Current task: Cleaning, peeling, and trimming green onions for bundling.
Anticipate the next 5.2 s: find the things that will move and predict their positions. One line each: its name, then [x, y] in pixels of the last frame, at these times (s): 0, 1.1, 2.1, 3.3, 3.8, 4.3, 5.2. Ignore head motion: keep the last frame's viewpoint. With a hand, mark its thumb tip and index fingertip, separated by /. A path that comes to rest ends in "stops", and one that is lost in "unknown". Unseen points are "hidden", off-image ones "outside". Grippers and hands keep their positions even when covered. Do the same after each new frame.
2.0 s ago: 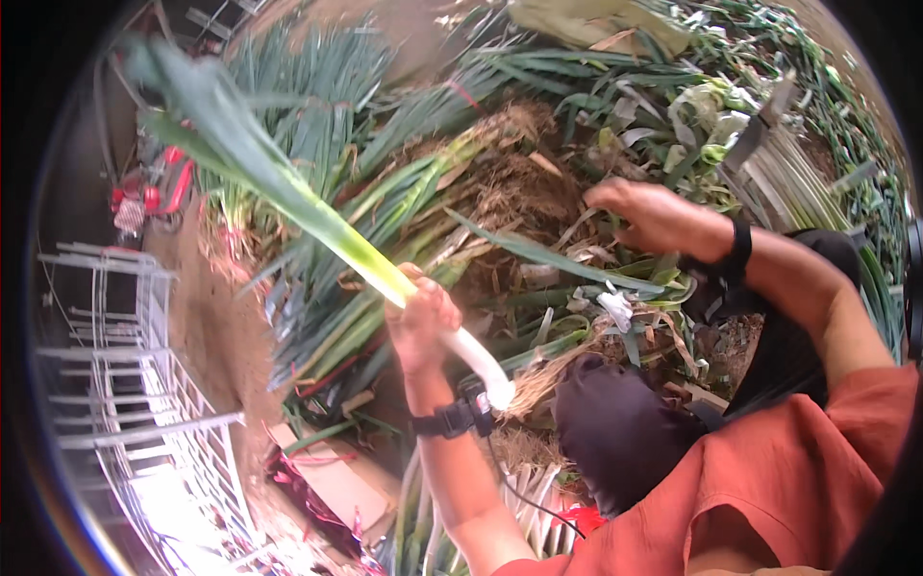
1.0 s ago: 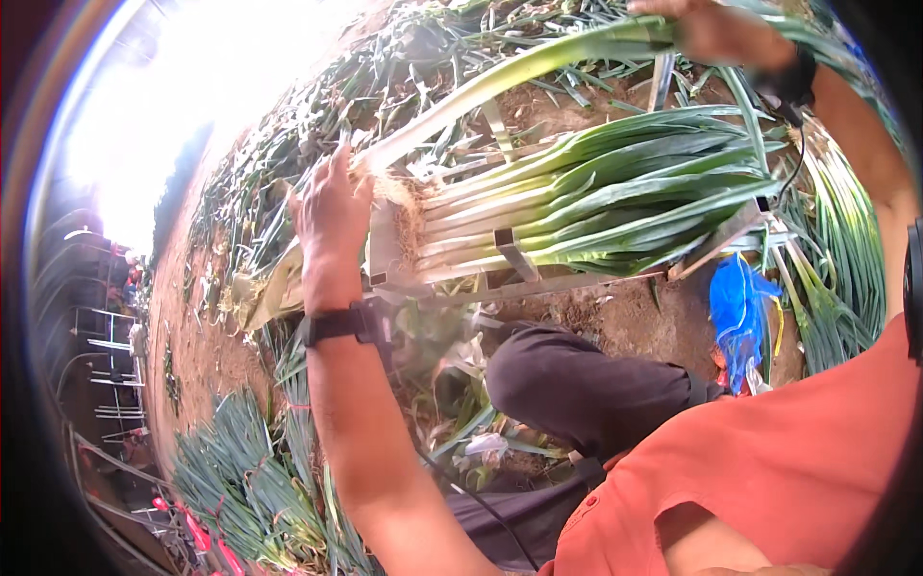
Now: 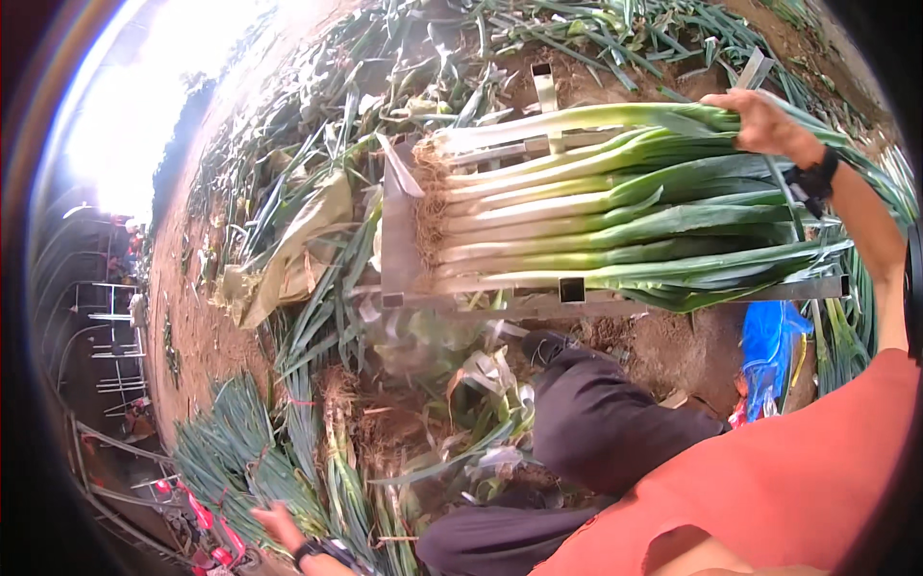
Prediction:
thick green onion: [613, 115] [563, 163] [566, 161] [282, 480] [282, 516] [202, 352] [384, 398]
thin pale onion leaf strip: hidden hidden hidden hidden hidden [293, 556] outside
left hand: [273, 506]/[262, 504] [515, 182]/[494, 161] [511, 180]/[495, 159] [381, 490]/[343, 414] [323, 487]/[315, 473] [308, 501]/[314, 505] [333, 405]/[348, 389]
right hand: [735, 137]/[705, 101] [637, 156]/[614, 143] [638, 160]/[619, 138] [558, 472]/[410, 393] [484, 562]/[384, 504] [683, 385]/[418, 51] [520, 349]/[414, 362]

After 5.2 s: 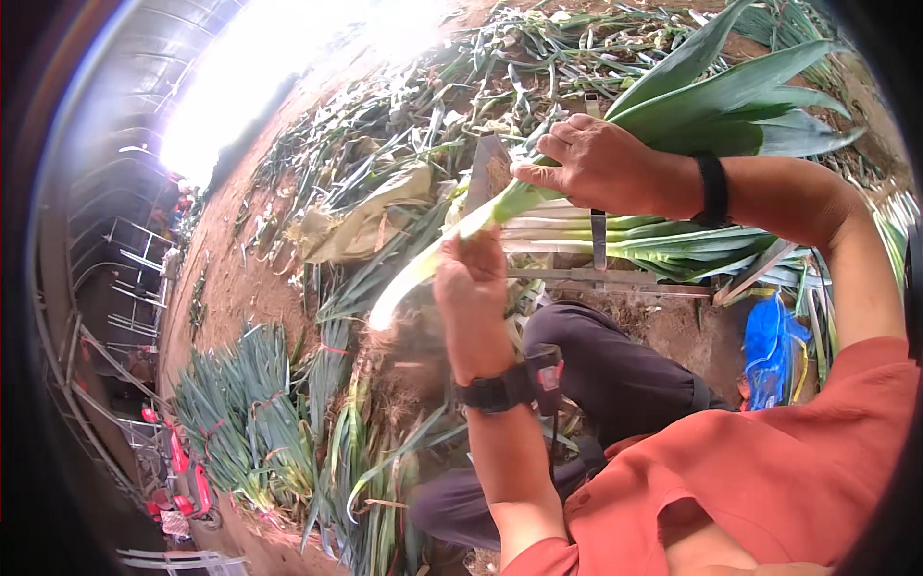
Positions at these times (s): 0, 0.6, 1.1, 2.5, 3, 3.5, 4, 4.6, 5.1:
thick green onion: [487, 216] [595, 189] [546, 217] [557, 238] [568, 173] [654, 121] [609, 177] stops
white onion sheath peel: [464, 238] [322, 394] [441, 360] stops
left hand: [440, 237]/[455, 227] [292, 394]/[306, 384] [399, 264]/[415, 261] [379, 302]/[391, 310] [393, 277]/[396, 270] [398, 252]/[405, 253] [539, 241]/[539, 241] [561, 187]/[549, 170] [548, 201]/[541, 184]
right hand: [570, 182]/[523, 166] [704, 180]/[656, 138] [669, 221]/[625, 191] [688, 232]/[637, 191] [698, 165]/[648, 121] [726, 106]/[700, 86] [663, 164]/[646, 151] [648, 173]/[638, 157] [649, 170]/[635, 153]

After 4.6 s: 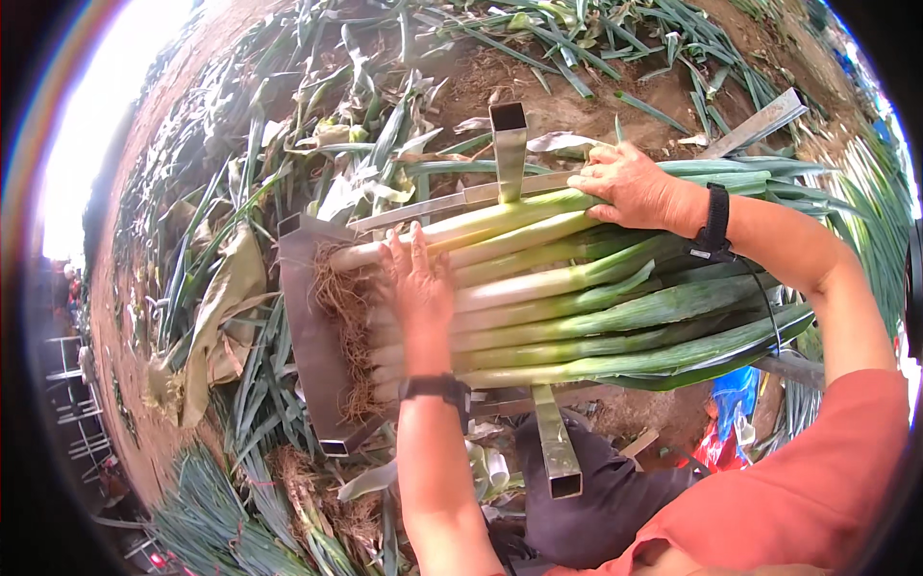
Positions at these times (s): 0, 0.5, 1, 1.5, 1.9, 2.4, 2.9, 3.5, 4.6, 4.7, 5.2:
thick green onion: [519, 212] [507, 207] [522, 176] stops
long broad green leaf: hidden hidden [391, 556] [391, 556] [391, 556] [391, 556] [391, 556] [391, 556] [391, 556] [404, 573] [240, 497]
white onion sheath peel: [370, 480] [370, 480] [370, 480] [370, 480] [370, 480] [370, 480] [370, 480] [370, 480] [370, 480] [422, 525] hidden
left hand: [444, 256]/[417, 227] [433, 326]/[410, 291] outside outside outside outside outside outside outside outside outside
right hand: [598, 213]/[576, 182] [595, 202]/[567, 171] [409, 285]/[390, 258] outside [745, 517]/[755, 503] outside outside outside [490, 514]/[453, 508] [467, 509]/[450, 498] [231, 445]/[215, 432]

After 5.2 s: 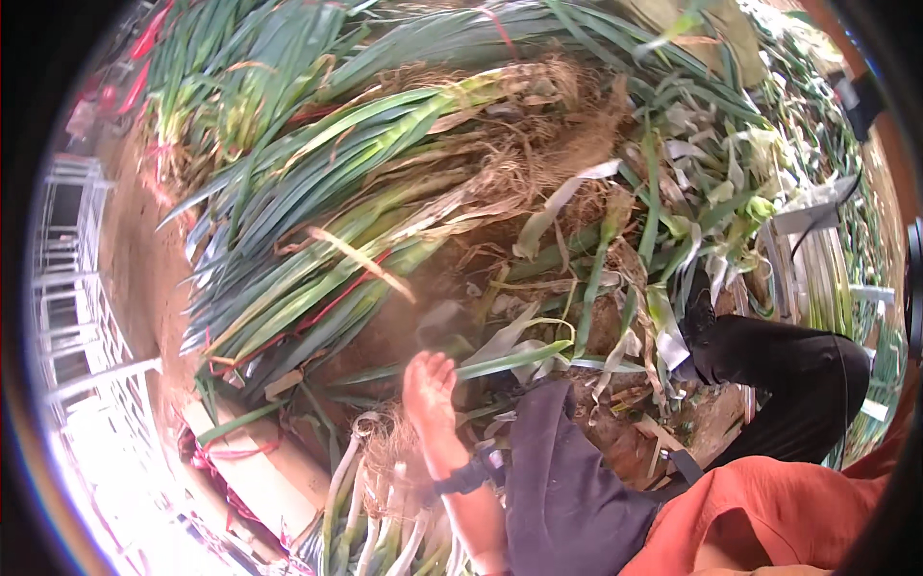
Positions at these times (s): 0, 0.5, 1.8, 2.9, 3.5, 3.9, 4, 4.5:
slender green onion: [411, 230] [375, 258] [371, 292] [370, 281] [362, 301] [380, 286] [353, 308] [377, 263]
red plastic tie string: [332, 302] [332, 302] [242, 254] [257, 248] [301, 263] [322, 235] [304, 258] [314, 217]
long broad green leaf: [681, 23] [679, 62] stops
narrow dark green onion leaf: hidden hidden hidden hidden [335, 298] [442, 260] [426, 253] [458, 259]
left hand: [411, 371]/[416, 362] [413, 370]/[430, 362] [496, 330]/[494, 315] [393, 308]/[402, 297] [398, 305]/[408, 302] [328, 272]/[356, 262] [331, 261]/[344, 255] [394, 275]/[421, 262]
right hand: [716, 44]/[721, 31] [484, 217]/[476, 201] [519, 387]/[525, 391] [541, 374]/[561, 370] [541, 399]/[556, 416] [549, 396]/[553, 406] [544, 403]/[552, 412] [502, 342]/[524, 349]

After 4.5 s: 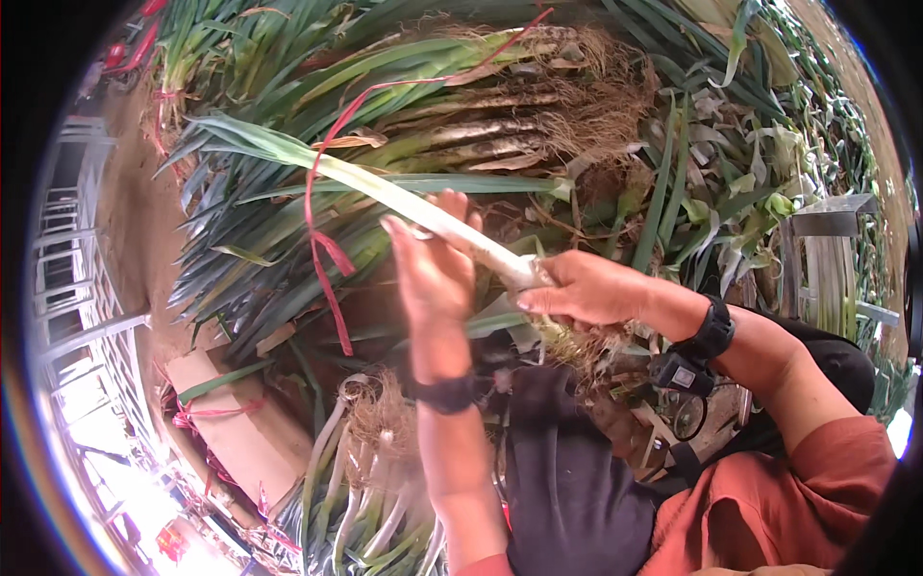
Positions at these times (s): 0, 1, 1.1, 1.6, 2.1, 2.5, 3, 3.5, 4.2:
slender green onion: [389, 197] [407, 201] [407, 206] [385, 201] [389, 220] [392, 223] [401, 229] [407, 229] [395, 230]
red plastic tie string: [325, 144] [337, 144] [336, 153] [325, 156] [329, 167] [327, 165] [329, 164] [332, 169] [327, 175]
yellow-tipped onion leaf: hidden [521, 292] [535, 308] [566, 309] [487, 346] stops
left hand: [405, 217]/[436, 206] [407, 195]/[426, 205] [411, 197]/[429, 207] [401, 198]/[407, 198] [409, 207]/[419, 211] [402, 211]/[415, 217] [407, 216]/[419, 223] [416, 212]/[428, 218] [405, 219]/[419, 225]
right hand: [517, 300]/[539, 311] [607, 353]/[593, 335] [618, 352]/[601, 331] [656, 249]/[668, 216] [533, 253]/[549, 254] [534, 246]/[548, 250] [601, 239]/[603, 212] [562, 276]/[567, 269] [665, 206]/[671, 206]

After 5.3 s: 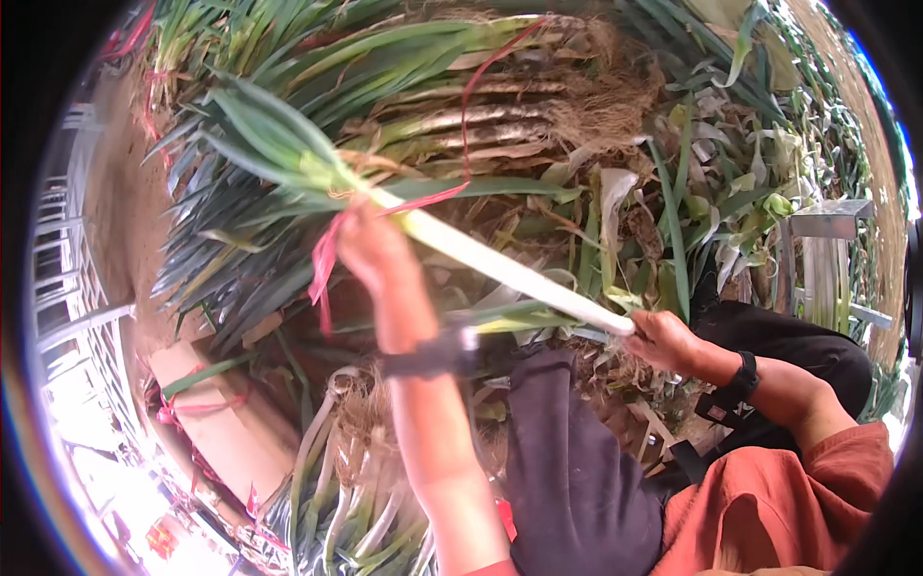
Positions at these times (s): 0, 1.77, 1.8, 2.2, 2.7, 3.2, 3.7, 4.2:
slender green onion: [418, 225] outside [345, 564] outside stops
red plastic tie string: [397, 209] [663, 283] [671, 289] [673, 302] [563, 273] [414, 441] [196, 516] [205, 483]
left hand: [385, 182]/[396, 176] [378, 547]/[373, 553] [370, 550]/[363, 557] [395, 450]/[366, 432] [623, 397]/[624, 385] [331, 483]/[347, 450] [212, 522]/[196, 533] [335, 489]/[330, 480]
right hand: [632, 335]/[644, 333] [678, 285]/[674, 274] [677, 282]/[674, 270] [663, 309]/[665, 304] [644, 143]/[615, 182] [354, 490]/[334, 458] [513, 351]/[518, 351] [558, 357]/[559, 353]

